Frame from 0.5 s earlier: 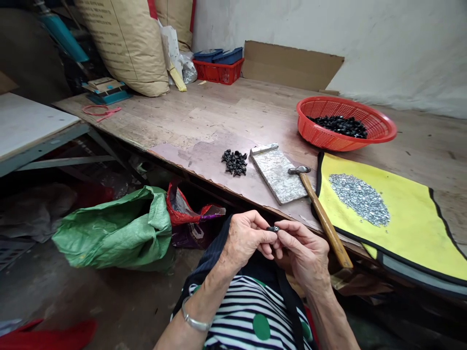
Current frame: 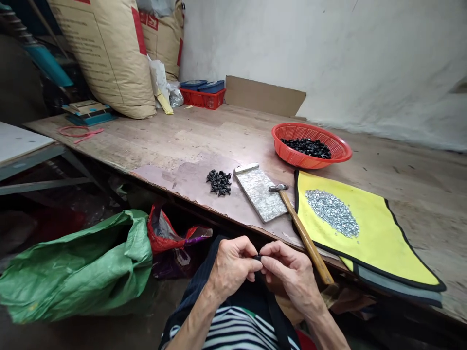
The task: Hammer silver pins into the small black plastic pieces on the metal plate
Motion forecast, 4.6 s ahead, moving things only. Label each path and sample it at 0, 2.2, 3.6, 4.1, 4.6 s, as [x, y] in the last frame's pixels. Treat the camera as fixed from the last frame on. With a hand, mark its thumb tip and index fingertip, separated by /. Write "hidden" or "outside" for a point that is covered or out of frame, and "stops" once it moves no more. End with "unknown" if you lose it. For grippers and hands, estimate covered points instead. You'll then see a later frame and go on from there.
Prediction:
small black plastic piece: [258, 258] [240, 213] [251, 246] stops
left hand: [260, 263]/[257, 259] [238, 214]/[236, 211] [254, 246]/[252, 248] [253, 251]/[251, 250] [254, 251]/[251, 248]

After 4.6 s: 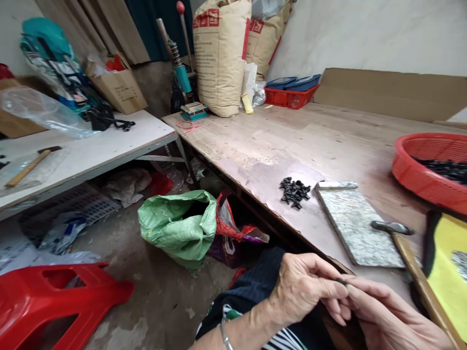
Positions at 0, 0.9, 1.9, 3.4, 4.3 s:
wooden-handled hammer: [421, 283] [431, 275] [404, 273] [387, 269] [441, 295]
small black plastic piece: [341, 282] [355, 234] [343, 224] [341, 224] [345, 224]
left hand: [357, 292]/[343, 284] [361, 237]/[350, 234] [345, 229]/[342, 227] [343, 230]/[342, 228] [349, 230]/[341, 226]
right hand: [348, 293]/[347, 283] [415, 269]/[426, 283] [403, 273]/[394, 272] [401, 276]/[399, 266] [407, 271]/[412, 276]

